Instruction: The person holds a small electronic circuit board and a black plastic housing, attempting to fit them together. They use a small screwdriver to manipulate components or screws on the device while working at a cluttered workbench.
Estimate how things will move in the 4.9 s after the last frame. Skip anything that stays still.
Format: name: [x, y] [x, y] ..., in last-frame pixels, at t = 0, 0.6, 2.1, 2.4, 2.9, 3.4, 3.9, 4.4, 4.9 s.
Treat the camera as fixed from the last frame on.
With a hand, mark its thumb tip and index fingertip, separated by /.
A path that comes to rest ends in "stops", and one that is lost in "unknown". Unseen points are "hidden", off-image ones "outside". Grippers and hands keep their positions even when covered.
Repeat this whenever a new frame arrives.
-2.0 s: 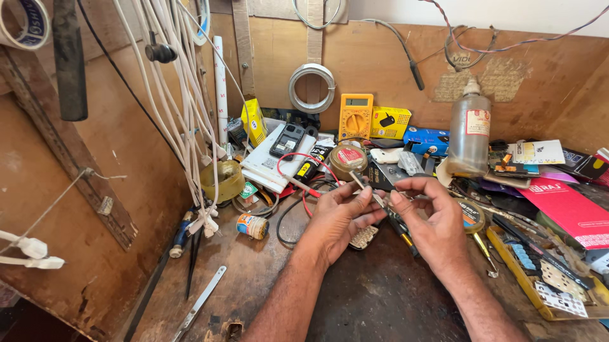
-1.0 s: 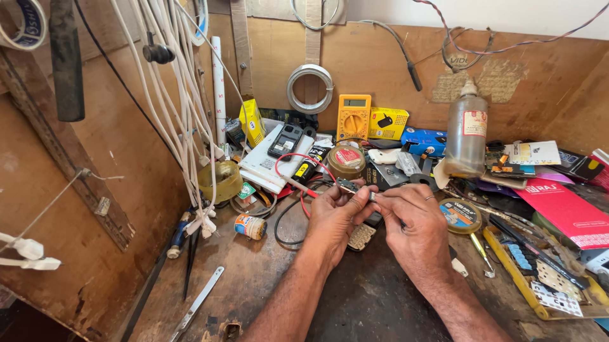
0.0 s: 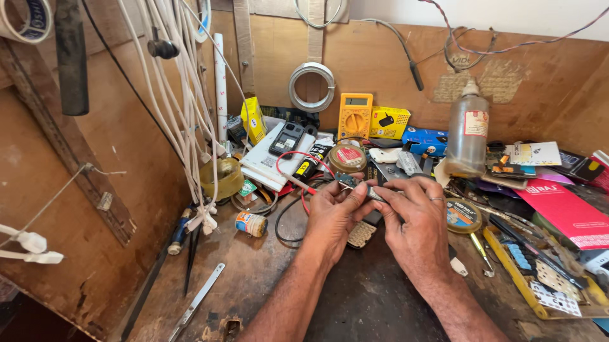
green circuit board: [357, 186] [365, 191] [421, 173] [422, 174] [430, 169] [376, 197] [368, 197] [376, 191] [378, 192]
phone front housing with keypad: [362, 233] [362, 233] hidden [372, 214] [364, 197] [341, 195] [333, 193] [342, 200] [356, 204]
left hand: [361, 185]/[362, 177] [357, 186]/[360, 178] [376, 207]/[370, 193] [381, 224]/[364, 195] [373, 186]/[369, 186] [363, 188]/[348, 179] [355, 187]/[338, 180] [320, 168]/[344, 176] [332, 179]/[347, 163]
right hand: [378, 204]/[378, 187] [395, 191]/[395, 187] [429, 182]/[424, 187] [430, 185]/[425, 185] [437, 183]/[433, 177] [389, 203]/[387, 191] [362, 222]/[379, 194] [377, 214]/[393, 191] [377, 211]/[391, 190]

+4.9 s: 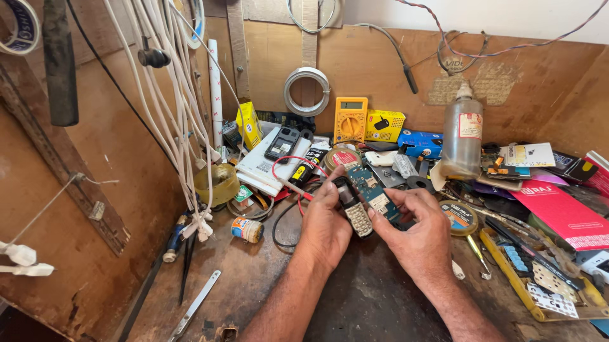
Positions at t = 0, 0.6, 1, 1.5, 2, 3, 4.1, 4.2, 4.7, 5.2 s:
green circuit board: [374, 194] [356, 203] [355, 203] [348, 204] [349, 206] [379, 223] [387, 218] [384, 218] [366, 212] [365, 211]
phone front housing with keypad: [353, 206] [343, 205] [342, 205] [345, 208] [347, 210] [378, 227] [385, 222] [382, 222] [366, 215] [365, 214]
left hand: [329, 182]/[344, 166] [324, 184]/[342, 167] [322, 183]/[340, 168] [342, 185]/[337, 174] [347, 190]/[338, 173] [391, 216]/[375, 178] [389, 225]/[394, 197] [387, 224]/[391, 197] [370, 211]/[365, 189] [348, 186]/[365, 193]
right hand: [374, 213]/[388, 192] [358, 225]/[367, 200] [356, 225]/[365, 200] [366, 211]/[372, 198] [370, 213]/[375, 212] [389, 200]/[387, 200] [396, 199]/[395, 183] [397, 197]/[398, 184] [429, 197]/[427, 198] [424, 250]/[444, 237]

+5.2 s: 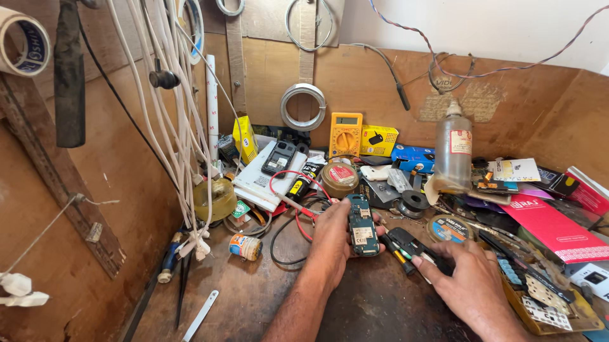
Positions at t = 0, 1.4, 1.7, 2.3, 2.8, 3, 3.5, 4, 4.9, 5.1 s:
black phone back housing: [414, 248] [420, 243] [419, 243] [370, 217] [364, 219] [366, 220] [373, 230] [378, 238] [369, 227] [374, 224]
left hand: [344, 200]/[362, 206] [366, 223]/[359, 204] [368, 227]/[362, 204] [331, 194]/[355, 193] [333, 195]/[356, 195] [341, 197]/[360, 200] [371, 216]/[377, 203] [379, 217]/[378, 206] [368, 210]/[370, 198] [375, 212]/[380, 200]
right hand: [419, 262]/[437, 249] [421, 261]/[447, 257] [422, 262]/[449, 259] [365, 226]/[387, 215] [360, 229]/[376, 211] [358, 232]/[376, 212] [400, 206]/[390, 204] [388, 218]/[387, 211] [384, 219]/[389, 206] [383, 219]/[390, 209]

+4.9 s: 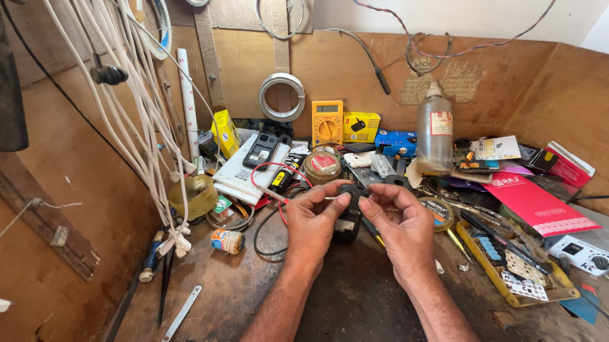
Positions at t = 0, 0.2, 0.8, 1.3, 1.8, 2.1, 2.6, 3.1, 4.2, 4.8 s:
black phone back housing: [348, 213] [352, 209] [354, 207] [364, 198] [360, 208] [360, 214] [361, 211] [330, 186] [367, 206] [364, 208]
left hand: [347, 196]/[349, 184] [353, 197]/[358, 185] [357, 203]/[360, 191] [347, 205]/[348, 191] [347, 204]/[348, 194] [348, 210]/[352, 199] [341, 201]/[343, 192] [302, 184]/[299, 174] [360, 206]/[362, 192] [341, 198]/[346, 193]
right hand: [364, 204]/[369, 190] [362, 204]/[369, 194] [359, 210]/[366, 203] [384, 196]/[388, 188] [365, 207]/[371, 197] [362, 212]/[368, 207] [364, 206]/[367, 203] [340, 223]/[365, 200] [361, 211]/[368, 196] [355, 210]/[366, 202]

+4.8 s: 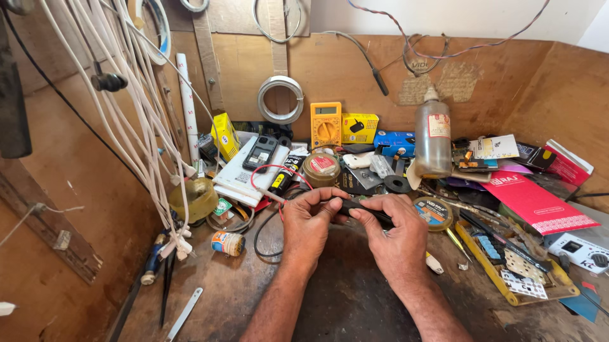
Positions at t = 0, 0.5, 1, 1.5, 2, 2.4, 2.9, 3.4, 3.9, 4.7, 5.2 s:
black phone back housing: [363, 210] [356, 207] [352, 203] [347, 202] [350, 202] [331, 214] [341, 232] [341, 235] [340, 234] [341, 239] [340, 240]
small yellow-green screwdriver: [457, 243] [457, 243] [457, 243] [457, 243] [457, 243] [457, 243] [460, 227] [463, 211] [397, 212] [383, 184] [382, 192]
left hand: [340, 200]/[345, 195] [330, 195]/[336, 191] [326, 193]/[331, 189] [318, 190]/[324, 185] [332, 191]/[325, 174] [329, 193]/[323, 180] [349, 214]/[349, 202] [350, 218]/[349, 205] stops
right hand: [353, 212]/[365, 204] [361, 212]/[372, 204] [367, 206]/[378, 201] [369, 207]/[377, 204] [363, 203]/[366, 207] [379, 207]/[379, 205] [442, 239]/[455, 237] [501, 235]/[504, 220] [387, 228]/[416, 218] [377, 189]/[377, 183] [377, 195]/[401, 160]

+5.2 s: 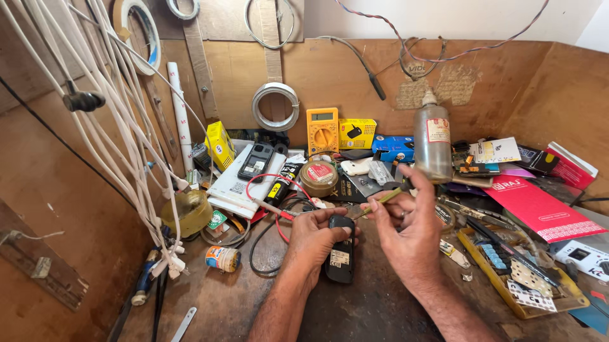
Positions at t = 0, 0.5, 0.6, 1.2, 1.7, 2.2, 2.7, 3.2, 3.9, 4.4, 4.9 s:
black phone back housing: [340, 250] [341, 249] [341, 249] [342, 246] [341, 246] [339, 240] [337, 234] stops
left hand: [349, 231]/[348, 211] [350, 231]/[348, 210] [350, 230]/[348, 210] [349, 230]/[348, 209] [349, 229]/[347, 209] [346, 225]/[346, 206] [348, 217]/[348, 200] stops
right hand: [377, 203]/[402, 166] [372, 207]/[393, 173] [371, 208]/[391, 174] [371, 204]/[392, 172] [365, 202]/[389, 190] [363, 197]/[377, 177] [364, 194]/[381, 177] [374, 199]/[385, 178] [373, 200]/[384, 183] [364, 199]/[378, 176] [362, 197]/[373, 175]

